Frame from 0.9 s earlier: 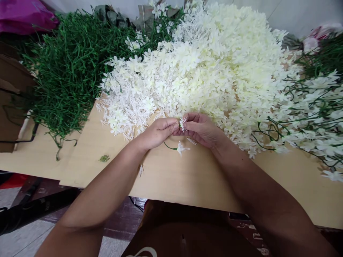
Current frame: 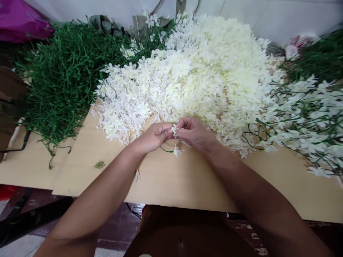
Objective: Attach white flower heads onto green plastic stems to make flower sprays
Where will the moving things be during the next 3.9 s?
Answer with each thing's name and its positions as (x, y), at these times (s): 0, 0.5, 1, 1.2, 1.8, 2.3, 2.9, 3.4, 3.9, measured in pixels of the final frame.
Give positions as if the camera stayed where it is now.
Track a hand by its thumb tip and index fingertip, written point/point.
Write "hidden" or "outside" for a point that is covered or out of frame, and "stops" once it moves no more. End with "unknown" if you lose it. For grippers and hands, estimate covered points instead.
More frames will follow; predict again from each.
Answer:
green stem with white flowers: (167, 151) (190, 105) hidden hidden hidden hidden hidden hidden hidden
white plastic stamen: (138, 174) (138, 174) (138, 174) (138, 174) (170, 143) (191, 129) (184, 129) (182, 128) (181, 127)
white flower head: hidden hidden hidden hidden hidden (166, 127) (178, 130) stops
left hand: (180, 131)/(168, 140) (171, 115)/(171, 128) (166, 110)/(165, 124) (155, 105)/(156, 119) (164, 117)/(165, 120) (166, 126)/(167, 127) (177, 127)/(176, 126) stops
right hand: (171, 134)/(179, 130) (213, 104)/(221, 106) (206, 148)/(203, 147) (143, 183)/(149, 169) (170, 143)/(170, 147) (189, 126)/(190, 126) (183, 129)/(182, 129) (184, 127)/(181, 129) (184, 128)/(180, 131)

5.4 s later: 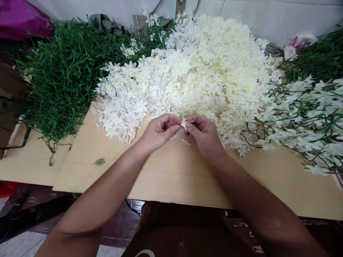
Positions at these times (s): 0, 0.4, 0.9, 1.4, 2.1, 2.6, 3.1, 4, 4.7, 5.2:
white plastic stamen: (187, 125) (183, 126) (185, 125) (182, 129) (185, 131) (185, 130) (182, 133) (187, 130) (200, 125) (193, 131)
white flower head: (184, 124) (180, 127) (181, 126) (180, 130) (184, 130) (182, 133) (179, 135) (184, 133) (199, 124) (191, 129)
green plastic stem: (113, 88) (113, 88) (113, 88) (113, 88) (113, 88) (113, 88) (109, 82) (120, 66) (186, 142) (180, 153)
left hand: (184, 128)/(179, 125) (187, 127)/(179, 127) (186, 125)/(177, 128) (178, 130)/(175, 132) (181, 131)/(178, 133) (174, 129)/(174, 130) (109, 84)/(110, 83) (127, 67)/(131, 63) (186, 130)/(186, 133) (183, 134)/(183, 142)
right hand: (183, 123)/(186, 123) (179, 126)/(184, 124) (184, 126)/(185, 132) (182, 128)/(187, 135) (185, 129)/(185, 128) (184, 132)/(186, 135) (183, 134)/(185, 138) (184, 133)/(187, 135) (202, 122)/(198, 123) (192, 128)/(191, 130)

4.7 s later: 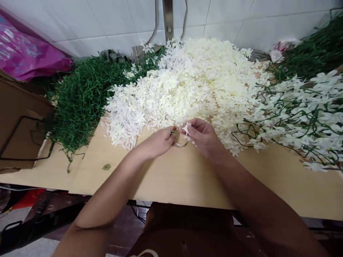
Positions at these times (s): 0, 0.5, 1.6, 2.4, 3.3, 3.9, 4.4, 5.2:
white plastic stamen: (187, 129) (182, 135) (178, 138) (176, 137) (180, 134) stops
white flower head: (186, 128) (180, 133) (177, 137) (175, 139) (179, 133) stops
green plastic stem: (179, 146) (175, 156) (170, 161) (171, 161) (170, 150) (171, 148) stops
left hand: (178, 135)/(179, 138) (176, 139)/(177, 146) (174, 141)/(176, 147) (177, 140)/(175, 140) (177, 136)/(175, 145) (179, 135)/(174, 144) (183, 134)/(175, 143) (177, 136)/(173, 143)
right hand: (186, 127)/(187, 128) (178, 132)/(182, 135) (174, 135)/(180, 139) (173, 137)/(178, 139) (176, 132)/(183, 135) (177, 133)/(183, 136) (178, 131)/(184, 135) (179, 137)/(184, 135)

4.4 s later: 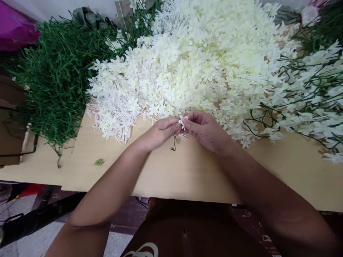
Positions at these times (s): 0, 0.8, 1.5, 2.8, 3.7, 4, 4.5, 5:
white plastic stamen: (184, 121) (184, 124) (184, 129) (204, 110) hidden hidden (187, 137) (187, 137)
white flower head: (183, 122) (183, 125) (183, 129) (202, 109) (185, 135) stops
green plastic stem: (175, 140) (172, 140) (174, 143) (179, 109) (160, 142) stops
white plastic stamen: hidden hidden hidden hidden hidden (181, 117) (185, 118) (184, 110)
left hand: (186, 124)/(175, 135) (179, 127)/(173, 135) (183, 129)/(180, 140) (172, 120)/(174, 119) (157, 108)/(160, 115) (168, 111)/(170, 105) (165, 104)/(165, 103) (174, 110)/(172, 112)
right hand: (181, 121)/(186, 125) (181, 128)/(187, 125) (180, 134)/(188, 130) (198, 111)/(204, 113) (186, 124)/(183, 121) (186, 123)/(180, 123) (182, 120)/(181, 121) (184, 113)/(182, 114)

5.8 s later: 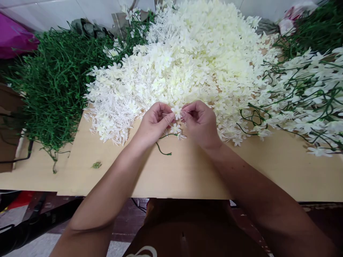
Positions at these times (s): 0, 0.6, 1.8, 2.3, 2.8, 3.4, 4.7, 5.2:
white plastic stamen: (182, 111) (183, 116) (179, 115) (180, 117) (182, 114) (180, 119) (176, 124) (176, 127)
white flower head: (177, 113) (171, 114) (177, 118) (178, 118) (178, 117) (175, 120) (171, 124) (173, 127)
left hand: (180, 114)/(171, 112) (168, 115)/(169, 110) (179, 117)/(175, 118) (178, 118)/(175, 117) (177, 117)/(174, 118) (171, 119)/(168, 123) (176, 124)/(170, 124) (172, 125)/(169, 127)
right hand: (182, 112)/(185, 114) (180, 110)/(187, 113) (177, 118)/(181, 121) (176, 117)/(183, 118) (178, 114)/(183, 114) (171, 122)/(179, 124) (174, 124)/(174, 123) (174, 128)/(177, 125)

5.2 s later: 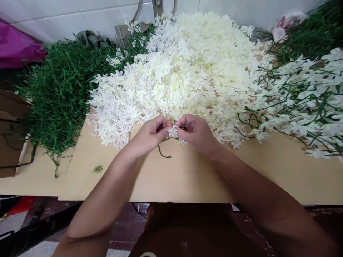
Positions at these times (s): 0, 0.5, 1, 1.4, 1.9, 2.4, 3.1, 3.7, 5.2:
white plastic stamen: (184, 142) (184, 142) (177, 132) (173, 124) (185, 143) (186, 145) (184, 146) (180, 145) (184, 150)
white flower head: (182, 141) (182, 141) (178, 122) (172, 127) (183, 144) (184, 146) (183, 146) (179, 144) (183, 150)
green plastic stem: (159, 146) (168, 140) (151, 139) (161, 148) (164, 149) (163, 149) (161, 150) stops
white plastic stamen: (175, 131) (185, 120) (168, 136) (186, 120) (181, 128) (177, 131) (177, 132) (175, 135) (174, 131)
white flower head: (173, 131) (181, 122) (166, 136) (182, 122) (177, 128) (173, 132) (174, 134) (172, 135) (171, 132)
left hand: (172, 129)/(169, 131) (161, 152)/(162, 158) (144, 126)/(146, 116) (168, 130)/(163, 134) (172, 129)/(165, 136) (172, 129)/(165, 136) (173, 129)/(166, 137) (174, 130)/(164, 138) (172, 127)/(168, 138)
right hand: (173, 132)/(176, 129) (182, 125)/(186, 121) (165, 136)/(171, 133) (182, 122)/(187, 120) (179, 127)/(184, 125) (173, 131)/(178, 130) (172, 135)/(178, 133) (169, 137)/(175, 133) (169, 132)/(175, 130)

